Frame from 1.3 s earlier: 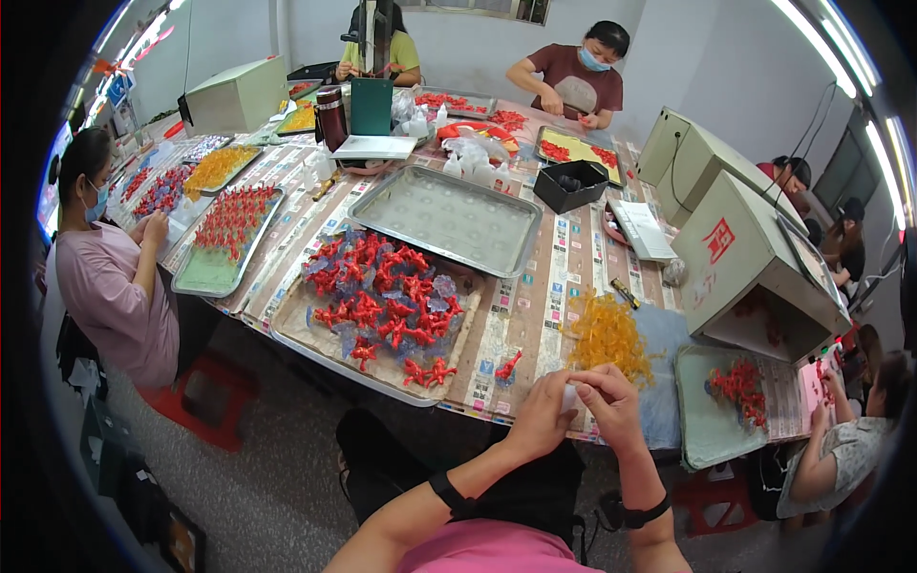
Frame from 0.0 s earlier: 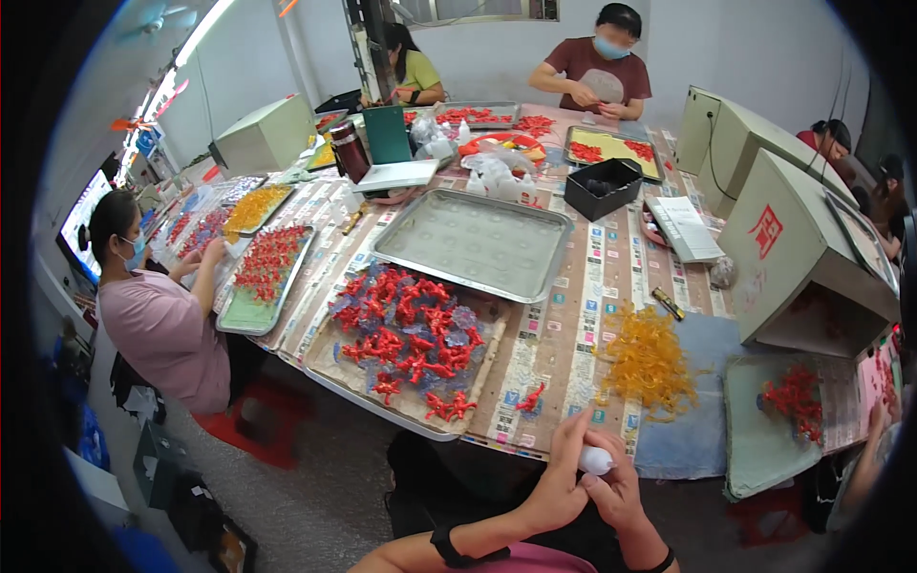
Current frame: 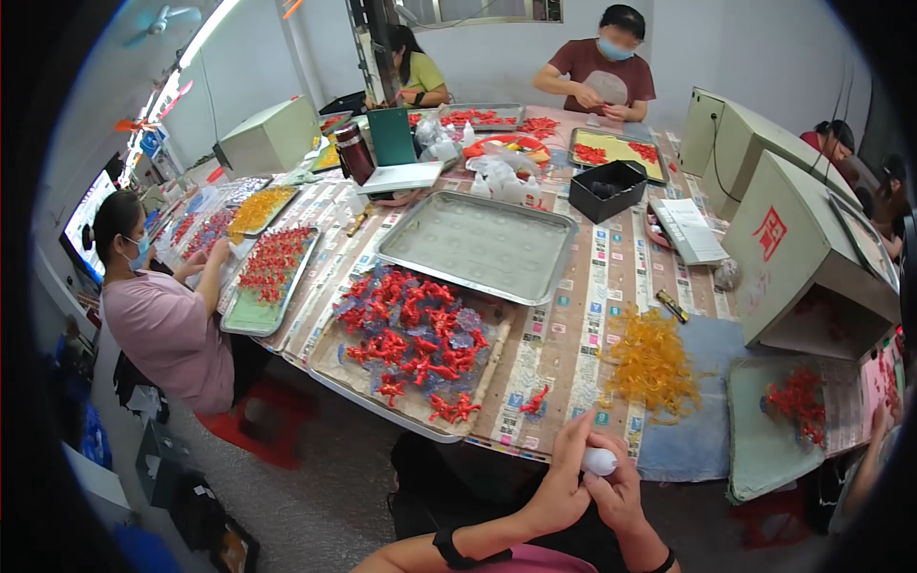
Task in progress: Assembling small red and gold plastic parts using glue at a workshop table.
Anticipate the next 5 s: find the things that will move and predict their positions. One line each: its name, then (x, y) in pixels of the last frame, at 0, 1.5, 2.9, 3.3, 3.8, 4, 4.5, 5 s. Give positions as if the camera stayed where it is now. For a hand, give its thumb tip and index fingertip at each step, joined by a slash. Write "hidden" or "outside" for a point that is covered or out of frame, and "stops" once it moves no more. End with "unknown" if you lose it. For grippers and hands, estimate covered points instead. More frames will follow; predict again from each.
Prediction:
white glue bottle: (599, 461) (632, 468) (616, 466) stops
red figurine on clear base: (534, 401) (536, 440) (546, 444) stops
left hand: (596, 474)/(589, 414) (541, 451)/(543, 430) (550, 457)/(554, 434) (548, 457)/(552, 435) (548, 457)/(553, 437) stops
right hand: (582, 478)/(589, 441) (605, 482)/(635, 460) (598, 476)/(620, 457) stops

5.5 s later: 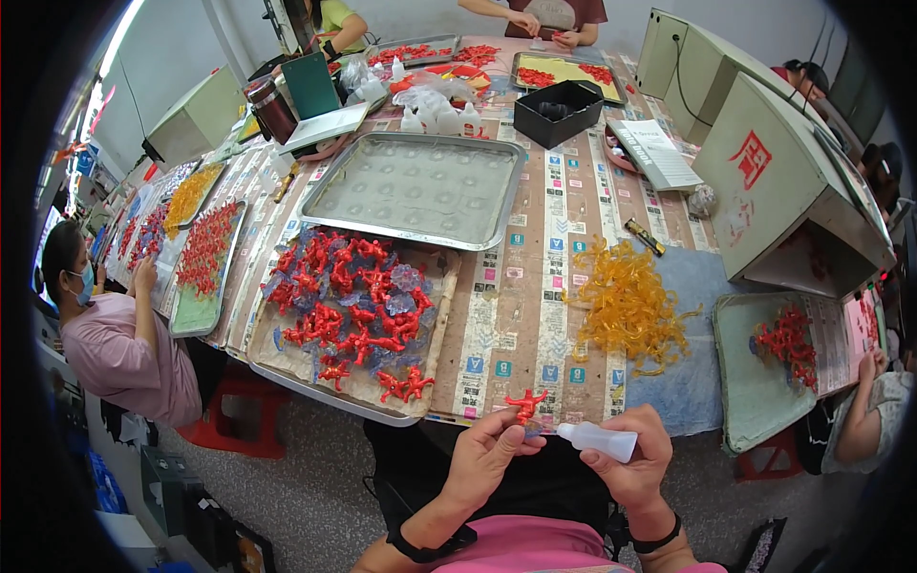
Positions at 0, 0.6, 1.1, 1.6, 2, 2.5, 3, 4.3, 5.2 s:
white glue bottle: (600, 440) (600, 440) (607, 442) (605, 441) (602, 439) (580, 397) (532, 350) stops
red figurine on clear base: (527, 408) (529, 410) (525, 423) (520, 415) (523, 415) (498, 420) (488, 424) (526, 428) (533, 428)
gold translucent plastic piece: hidden hidden hidden hidden hidden hidden hidden (616, 396) (571, 429)
left hand: (516, 427)/(528, 412) (519, 428)/(529, 416) (540, 439)/(520, 420) (533, 435)/(509, 413) (535, 436)/(511, 414) (500, 434)/(495, 418) (475, 441)/(491, 422) (516, 448)/(527, 429) (536, 456)/(540, 424)
right hand: (579, 454)/(604, 429) (579, 455)/(603, 430) (583, 456)/(612, 431) (579, 454)/(609, 429) (580, 452)/(607, 429) (561, 408)/(582, 381) (531, 369)/(540, 338) (626, 396)/(617, 384) (587, 435)/(585, 420)

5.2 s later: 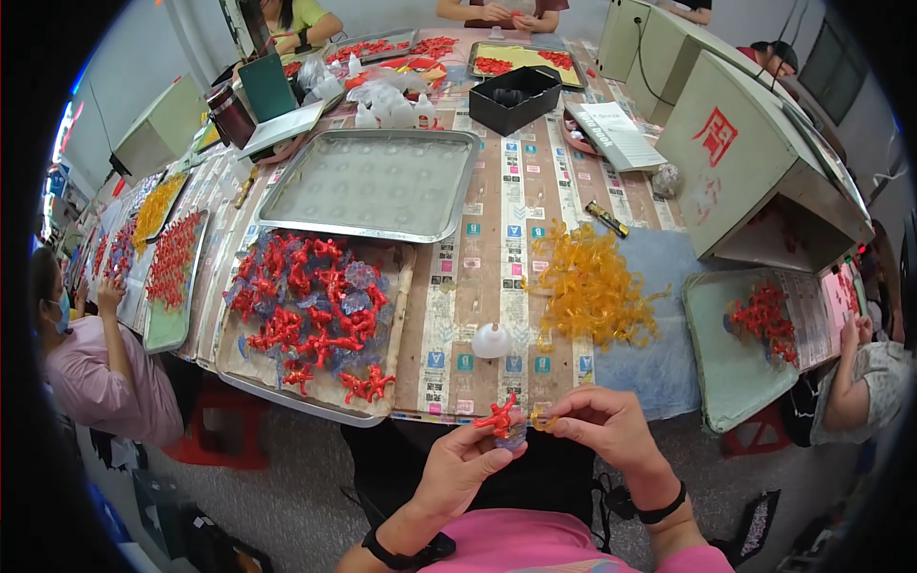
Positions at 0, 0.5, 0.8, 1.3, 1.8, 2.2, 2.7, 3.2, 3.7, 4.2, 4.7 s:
red figurine on clear base: (502, 421) (522, 433) (526, 431) (531, 432) (523, 435) (525, 437) (527, 436) (529, 436) (525, 440) (521, 421) (533, 420)
gold translucent plastic piece: (540, 420) (528, 441) (532, 440) (527, 444) (520, 449) (519, 451) (520, 450) (519, 450) (506, 451) (528, 434) (539, 431)
left hand: (507, 450)/(509, 416) (523, 464)/(526, 425) (524, 463)/(529, 428) (526, 464)/(535, 433) (522, 462)/(533, 437) (523, 464)/(534, 435) (530, 466)/(538, 437) (530, 466)/(537, 436) (527, 462)/(528, 436) (520, 445)/(512, 409) (523, 440)/(522, 407)
right hand: (558, 426)/(554, 410) (548, 441)/(543, 425) (554, 441)/(550, 424) (551, 446)/(548, 431) (546, 448)/(544, 437) (549, 450)/(548, 438) (546, 450)/(549, 441) (544, 454)/(548, 446) (537, 458)/(543, 451) (522, 444)/(534, 436) (534, 440)/(545, 440)

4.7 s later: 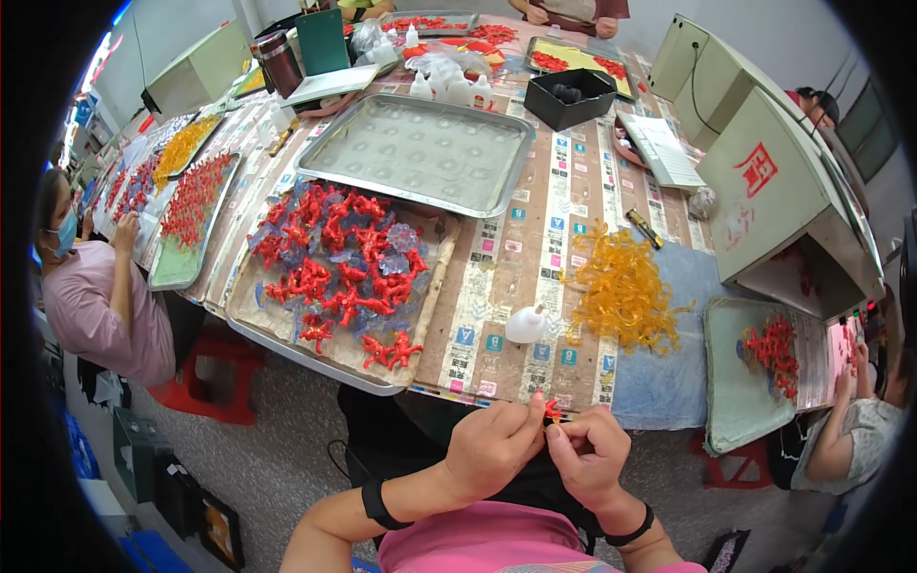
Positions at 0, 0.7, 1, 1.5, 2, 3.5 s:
red figurine on clear base: (552, 411) (556, 408) (552, 410) (560, 424) (554, 432) (545, 424)
gold translucent plastic piece: (556, 423) (561, 430) (563, 433) (567, 439) hidden (526, 421)
left hand: (537, 430)/(545, 396) (546, 425)/(550, 397) (539, 430)/(547, 400) (543, 443)/(555, 414) (535, 441)/(538, 419) (539, 444)/(549, 422)
right hand: (550, 431)/(561, 432) (557, 421)/(569, 430) (557, 431)/(567, 432) (564, 453)/(540, 407) (527, 451)/(512, 415) (567, 436)/(566, 417)

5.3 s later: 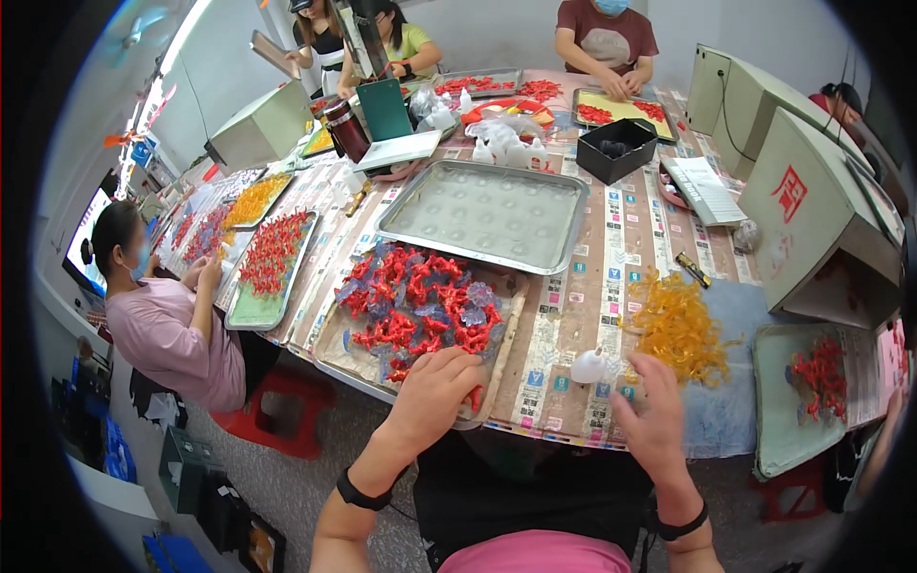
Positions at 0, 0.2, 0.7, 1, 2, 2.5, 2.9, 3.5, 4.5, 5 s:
white glue bottle: (589, 368) (593, 368) (625, 430) (652, 445) (637, 455) (634, 455) (637, 456) (634, 456) (576, 391) (588, 386)
red figurine on clear base: (471, 394) (469, 392) (533, 417) (547, 423) (553, 431) (552, 432) (555, 429) hidden (535, 430) (533, 432)
left hand: (463, 387)/(478, 374) (470, 396)/(472, 375) (540, 441)/(547, 411) (554, 449)/(553, 413) (555, 461)/(557, 422) (554, 461)/(554, 424) (556, 460)/(559, 429) unknown
right hand: (622, 402)/(635, 366) (595, 384)/(610, 346) (616, 441)/(625, 405) (632, 461)/(648, 431) (616, 471)/(642, 446) (613, 472)/(640, 445) (616, 474)/(641, 446) (612, 473)/(637, 447) (573, 409)/(583, 380) (688, 387)/(690, 377)

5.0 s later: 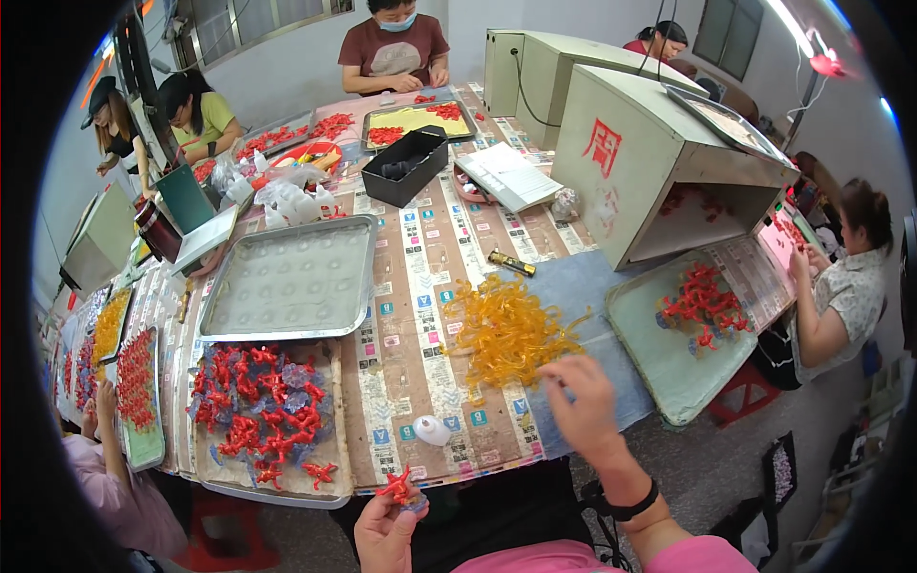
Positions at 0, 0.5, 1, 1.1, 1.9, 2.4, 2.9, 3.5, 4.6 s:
red figurine on clear base: (401, 491) (423, 493) (430, 492) (430, 492) (448, 486) (458, 489) stops
gold translucent plastic piece: hidden hidden hidden hidden (483, 488) (469, 478) (465, 502) (464, 505) (449, 508)
left hand: (413, 511)/(408, 486) (435, 516)/(428, 487) (442, 516)/(434, 485) (443, 515)/(435, 484) (456, 513)/(451, 480) (465, 518)/(457, 481) (467, 523)/(462, 489) stops
right hand: (545, 386)/(542, 377) (556, 352)/(555, 342) (548, 355)/(547, 345) (550, 355)/(549, 346) (491, 487)/(482, 472) (490, 492)/(473, 479) (493, 503)/(474, 493) (488, 506)/(478, 496) (477, 508)/(471, 502)

